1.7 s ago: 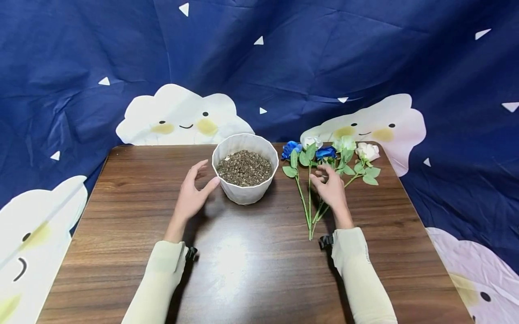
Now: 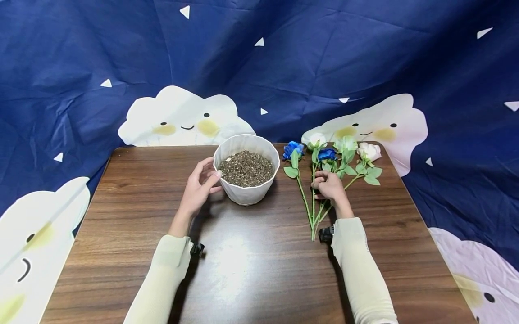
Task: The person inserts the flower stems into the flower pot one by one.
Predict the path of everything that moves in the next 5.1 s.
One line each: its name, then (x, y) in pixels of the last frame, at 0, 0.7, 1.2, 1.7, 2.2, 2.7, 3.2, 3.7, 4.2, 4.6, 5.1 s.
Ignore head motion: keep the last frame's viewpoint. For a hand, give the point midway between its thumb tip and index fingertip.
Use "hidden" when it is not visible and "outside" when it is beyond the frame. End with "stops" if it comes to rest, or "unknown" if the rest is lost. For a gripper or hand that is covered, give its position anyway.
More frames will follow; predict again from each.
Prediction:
white rose: (314, 168) (335, 151) (342, 139) (343, 130) (345, 123) (343, 109) (337, 101) (325, 96) (313, 94) (301, 91) (290, 89)
right hand: (319, 178) (333, 164) (338, 150) (339, 141) (338, 134) (337, 120) (327, 115) (314, 114) (302, 113) (291, 112) (283, 107)

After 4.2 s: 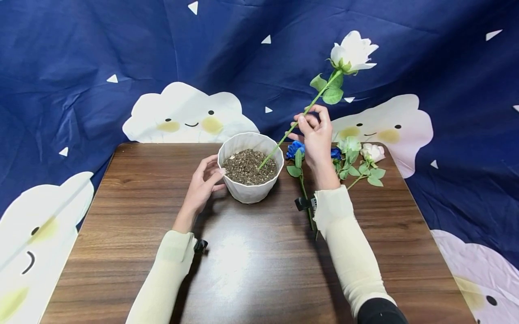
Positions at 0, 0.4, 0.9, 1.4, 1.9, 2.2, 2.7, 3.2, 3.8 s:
white rose: (319, 94) (307, 90) (296, 88) (287, 87) (272, 90) (263, 93) (261, 96) (260, 100) (257, 103)
right hand: (307, 112) (297, 111) (289, 106) (282, 103) (271, 105) (264, 107) (262, 112) (261, 115) (258, 119)

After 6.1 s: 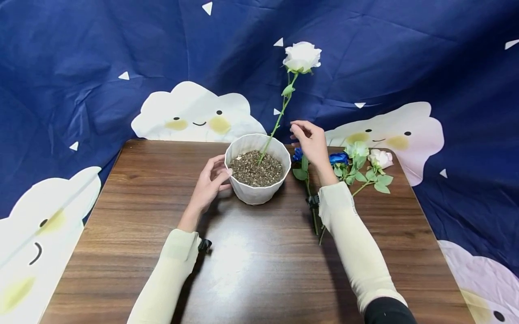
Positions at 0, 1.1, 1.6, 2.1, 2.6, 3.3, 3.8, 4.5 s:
bright blue rose: (306, 176) (306, 176) (306, 176) (306, 176) (308, 178) (311, 171) (317, 163) (327, 152)
right hand: (298, 125) (321, 159) (316, 173) (312, 180) (313, 185) (315, 178) (320, 169) (326, 156)

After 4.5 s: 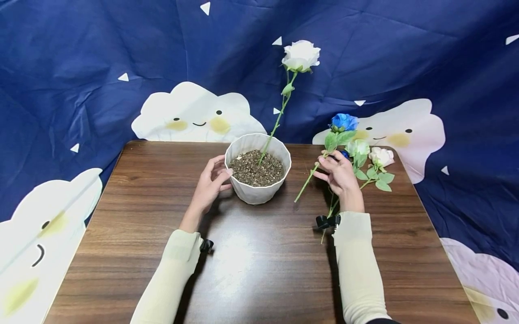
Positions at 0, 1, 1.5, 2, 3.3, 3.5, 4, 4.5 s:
bright blue rose: (327, 151) (335, 129) (332, 114) (319, 111) (281, 120) (279, 120) (270, 121) (267, 124)
right hand: (326, 155) (335, 132) (329, 119) (311, 119) (278, 130) (275, 131) (269, 135) (267, 141)

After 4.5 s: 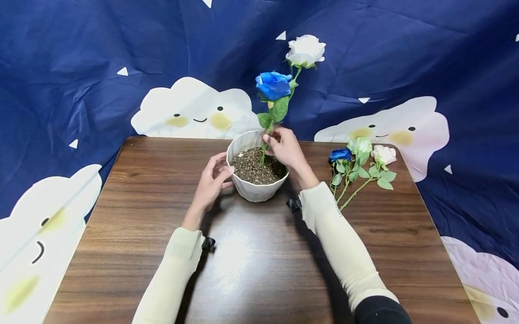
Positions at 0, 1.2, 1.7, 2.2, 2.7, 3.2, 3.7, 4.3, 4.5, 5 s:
right hand: (269, 138) (293, 128) (318, 132) (335, 136) (359, 143) (363, 164) (355, 179) (350, 185) (351, 182) (356, 172)

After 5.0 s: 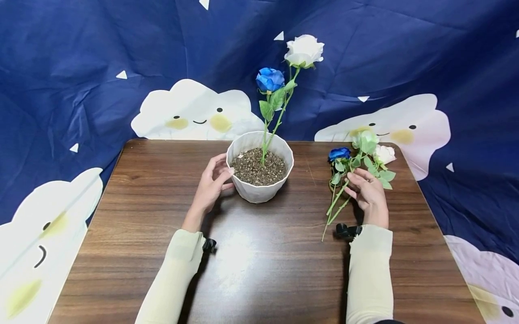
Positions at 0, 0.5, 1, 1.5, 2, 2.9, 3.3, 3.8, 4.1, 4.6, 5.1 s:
pale green rose: (356, 163) (358, 159) (368, 147) (372, 133) (373, 119) (359, 95) (341, 85) (310, 85) (294, 88) (272, 89) (261, 86)
right hand: (357, 171) (359, 165) (364, 155) (363, 147) (359, 138) (339, 118) (322, 113) (298, 116) (284, 120) (270, 124) (262, 120)

